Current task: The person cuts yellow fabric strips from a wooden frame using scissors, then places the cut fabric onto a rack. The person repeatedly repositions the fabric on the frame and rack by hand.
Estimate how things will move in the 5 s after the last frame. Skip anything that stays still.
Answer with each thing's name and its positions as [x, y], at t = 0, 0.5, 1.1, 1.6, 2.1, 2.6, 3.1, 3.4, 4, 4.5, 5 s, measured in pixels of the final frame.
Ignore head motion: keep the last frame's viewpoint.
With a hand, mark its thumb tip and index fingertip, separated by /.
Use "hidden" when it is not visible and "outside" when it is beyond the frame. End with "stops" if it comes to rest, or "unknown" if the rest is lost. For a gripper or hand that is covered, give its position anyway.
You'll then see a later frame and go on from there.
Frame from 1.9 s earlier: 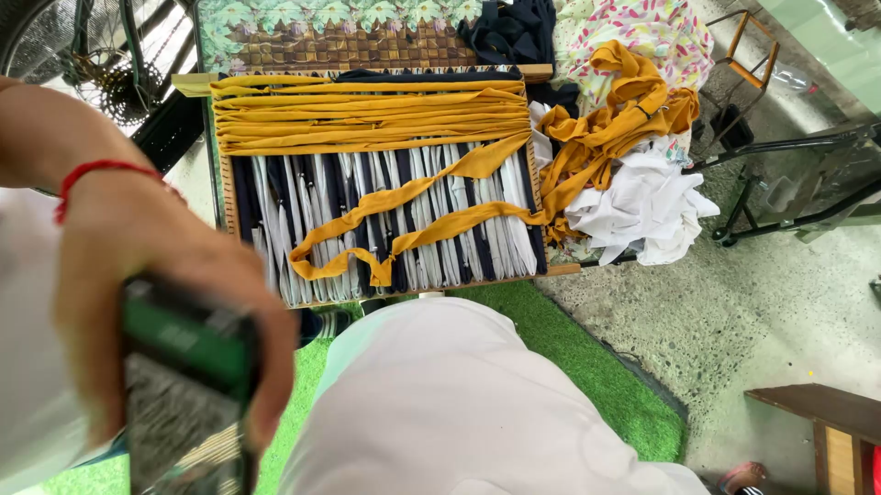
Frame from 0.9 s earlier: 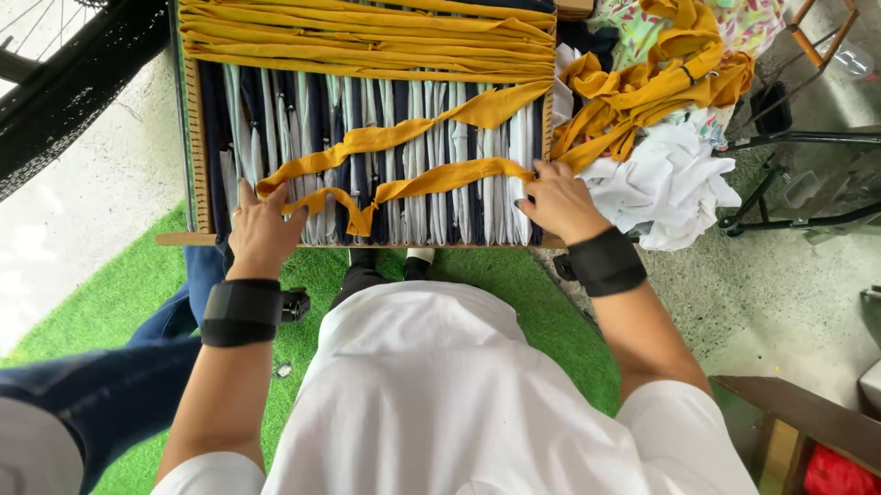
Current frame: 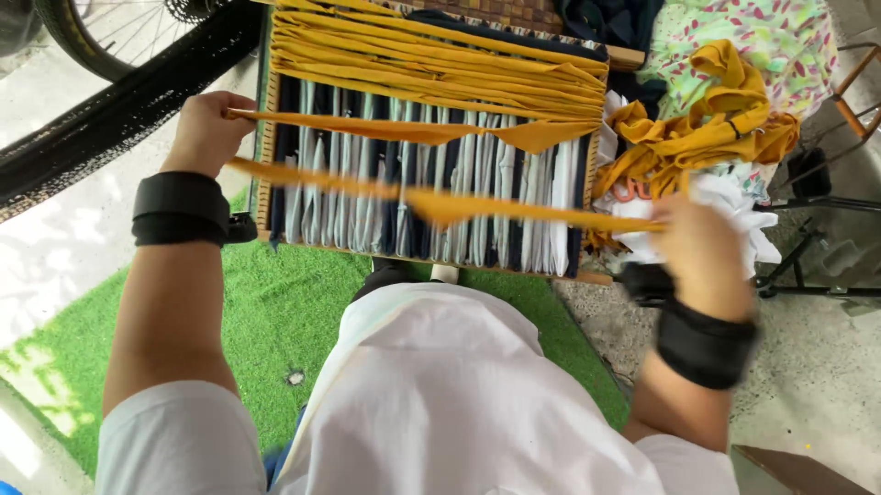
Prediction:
long yellow fabric strip: [413, 199] [389, 174] [381, 159] [367, 166] [290, 145] [336, 146] [388, 172] [436, 173] [443, 175] [441, 170] [435, 164]
orange-handled scissors: [630, 190] [630, 190] [630, 190] [630, 190] [630, 190] [630, 190] [630, 190] [630, 190] [630, 190] [643, 226] [640, 230]
left hand: [254, 122]/[256, 106] [255, 86]/[257, 92] [247, 84]/[249, 72] [254, 95]/[261, 94] [297, 155]/[296, 135] [306, 141]/[316, 138] [359, 163]/[360, 155] [390, 150]/[391, 135] [390, 153]/[390, 148] [398, 145]/[395, 136] [388, 144]/[387, 138]
right hand: [642, 244]/[645, 227] [606, 244]/[619, 229] [568, 260]/[586, 254] [509, 195]/[529, 172] [323, 145]/[316, 126] [387, 139]/[389, 137] [444, 176]/[446, 165] [609, 233]/[614, 226] [641, 188]/[657, 190] [653, 245]/[679, 235] [645, 221]/[653, 216]

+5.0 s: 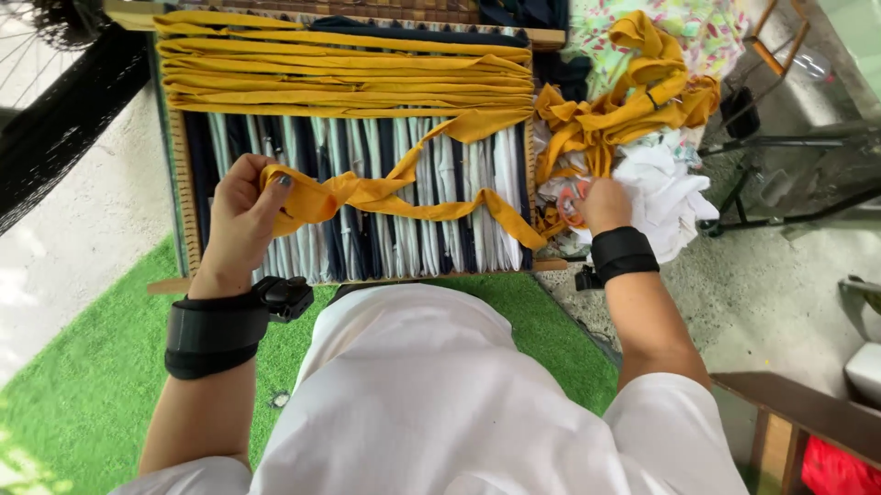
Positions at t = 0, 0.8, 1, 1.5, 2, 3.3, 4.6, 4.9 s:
long yellow fabric strip: [337, 191] [312, 195] [307, 197] [222, 222] [180, 243] [188, 274] [212, 253] [210, 249]
orange-handled scissors: [573, 206] [654, 244] [684, 188] [388, 185] [337, 185] [337, 215] [348, 215] [351, 224]
left hand: [287, 177]/[285, 171] [241, 168]/[245, 164] [227, 169]/[231, 164] [133, 200]/[141, 192] [93, 232]/[107, 222] [111, 263]/[127, 251] [172, 273]/[164, 253] [133, 252]/[152, 248]
right hand: [575, 198]/[581, 192] [629, 248]/[640, 235] [633, 219]/[653, 210] [404, 212]/[392, 176] [342, 229]/[327, 190] [333, 251]/[335, 231] [342, 251]/[352, 232] [334, 273]/[345, 242]

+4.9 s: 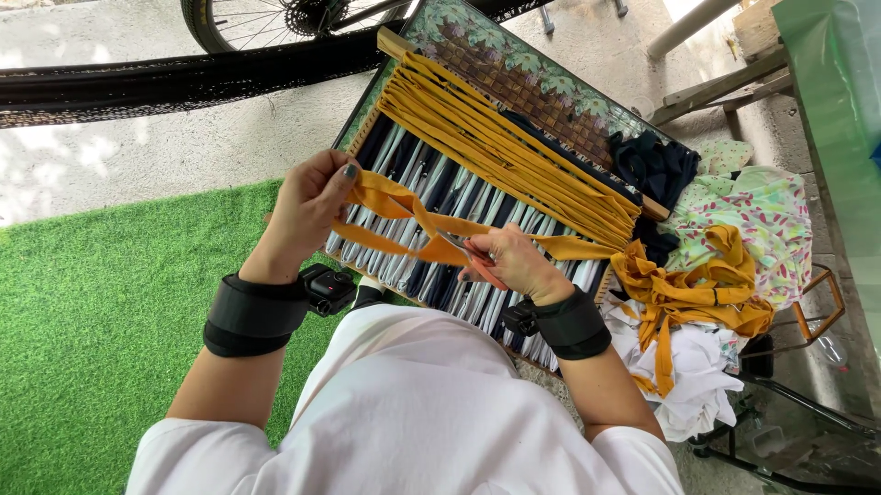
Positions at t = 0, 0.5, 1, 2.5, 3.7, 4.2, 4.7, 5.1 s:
long yellow fabric strip: [395, 202] [394, 204] [391, 207] [408, 214] [478, 218] [474, 215] [444, 255] [442, 258]
orange-handled scissors: [471, 253] [462, 252] [461, 260] [464, 252] [628, 363] [623, 342] stops
left hand: [350, 170]/[359, 176] [364, 194]/[367, 183] [369, 174]/[369, 194] [383, 207]/[388, 200] [376, 192]/[374, 197] [358, 196]/[364, 201] [340, 150]/[353, 152] [349, 135]/[352, 145]
right hand: [456, 278]/[476, 261] [449, 283]/[470, 263] [444, 286]/[467, 270] [448, 260]/[462, 263] [632, 367]/[646, 366] [601, 336]/[609, 330] [675, 294]/[675, 297] [585, 350]/[588, 338]

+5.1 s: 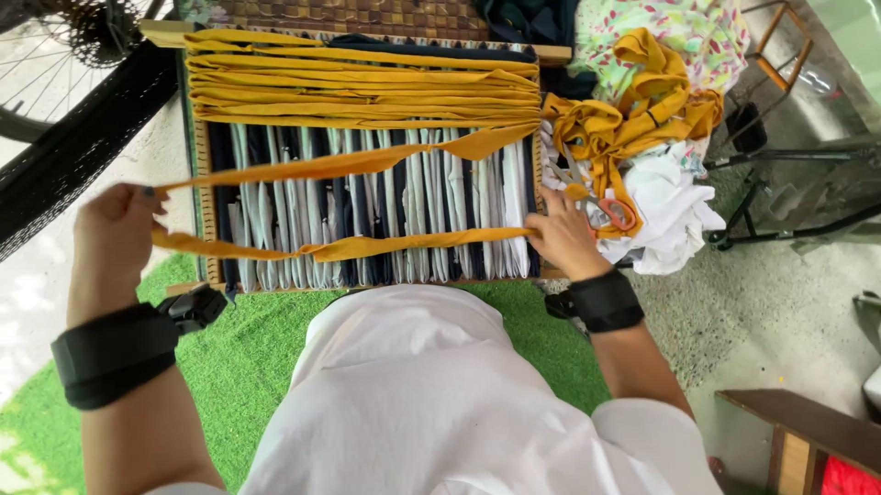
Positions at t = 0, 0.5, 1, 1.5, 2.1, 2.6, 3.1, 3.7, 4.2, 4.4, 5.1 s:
long yellow fabric strip: [337, 249] [419, 200] [352, 149] [340, 149] [337, 164] [324, 236] [324, 227] [324, 227] [329, 208] [326, 186] [326, 194]
left hand: [150, 199]/[166, 203] [136, 101]/[151, 110] [165, 141]/[176, 135] [173, 134]/[177, 136] [176, 142]/[178, 143] [176, 144]/[175, 151] [165, 137]/[167, 141] [171, 141]/[170, 145] [175, 140]/[167, 148] [170, 142]/[167, 147] [174, 136]/[172, 141]
right hand: [537, 239]/[534, 225] [834, 168]/[843, 152] [567, 179]/[593, 143] [404, 178]/[400, 151] [404, 188]/[405, 176] [443, 295]/[448, 298] [428, 282]/[437, 283] [435, 286]/[442, 287] [440, 268]/[449, 269] [449, 232]/[462, 234] [441, 233]/[454, 231]

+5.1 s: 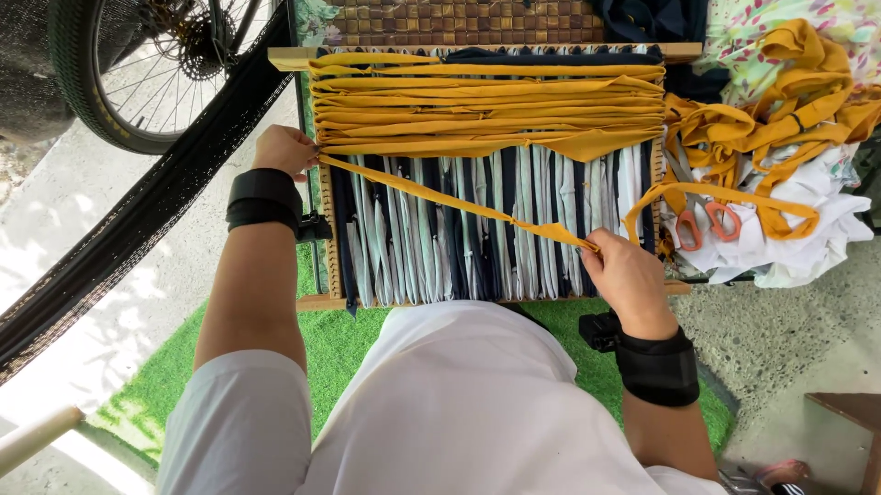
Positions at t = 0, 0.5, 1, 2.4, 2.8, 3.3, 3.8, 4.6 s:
long yellow fabric strip: [461, 205] [492, 209] [580, 190] [620, 201] [624, 197] [627, 198] [609, 165] [611, 158]
orange-handled scissors: [699, 213] [699, 213] [699, 213] [699, 213] [754, 264] [817, 215] [701, 172] [687, 155]
left hand: [316, 146]/[313, 151] [312, 146]/[310, 145] [406, 99]/[395, 84] [635, 153]/[631, 150] [644, 152]/[635, 161] [640, 177]/[638, 175] [631, 170]/[638, 175] [638, 167]/[647, 175]
right hand: [583, 248]/[595, 246] [676, 281]/[688, 269] outside [747, 234]/[776, 214] [791, 276]/[821, 250] [878, 262]/[851, 244] [756, 176]/[761, 195] [751, 167]/[746, 171]

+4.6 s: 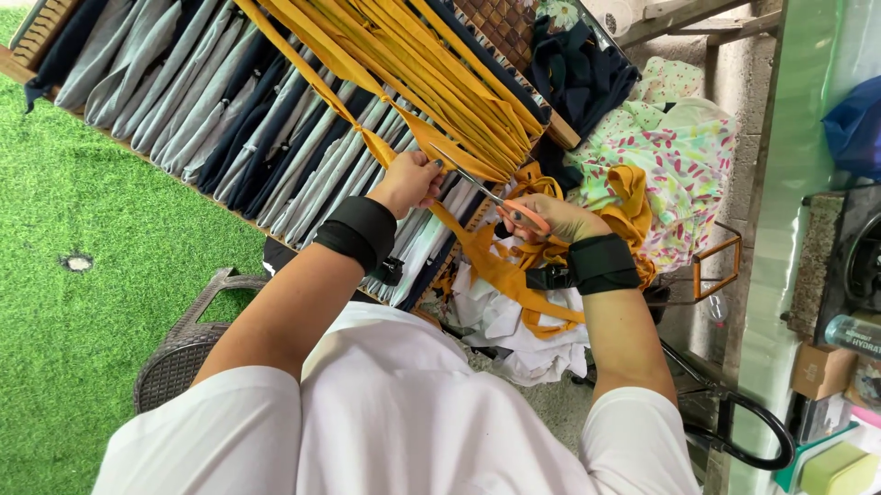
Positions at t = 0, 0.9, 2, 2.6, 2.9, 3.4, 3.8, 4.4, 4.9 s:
long yellow fabric strip: [434, 146] [434, 136] [390, 153] [390, 153] [390, 153] [440, 143] [454, 144] [470, 131] [461, 133]
orange-handled scissors: [496, 201] [487, 189] [520, 182] [591, 319] [558, 323] [513, 292] [502, 219] [497, 161] [484, 159]
left hand: [440, 161]/[442, 175] [442, 165]/[445, 178] [474, 205]/[474, 211] [530, 272]/[527, 268] [518, 217]/[512, 206] [441, 123]/[447, 119] [461, 132]/[461, 132] [491, 101]/[485, 96] [490, 102]/[483, 97]
right hand: [510, 224]/[506, 227] [494, 203]/[489, 211] [530, 210]/[518, 221] [594, 357]/[589, 348] [559, 363]/[560, 352] [518, 330]/[520, 322] [520, 260]/[535, 247] [514, 184]/[530, 171] [508, 178]/[517, 161]

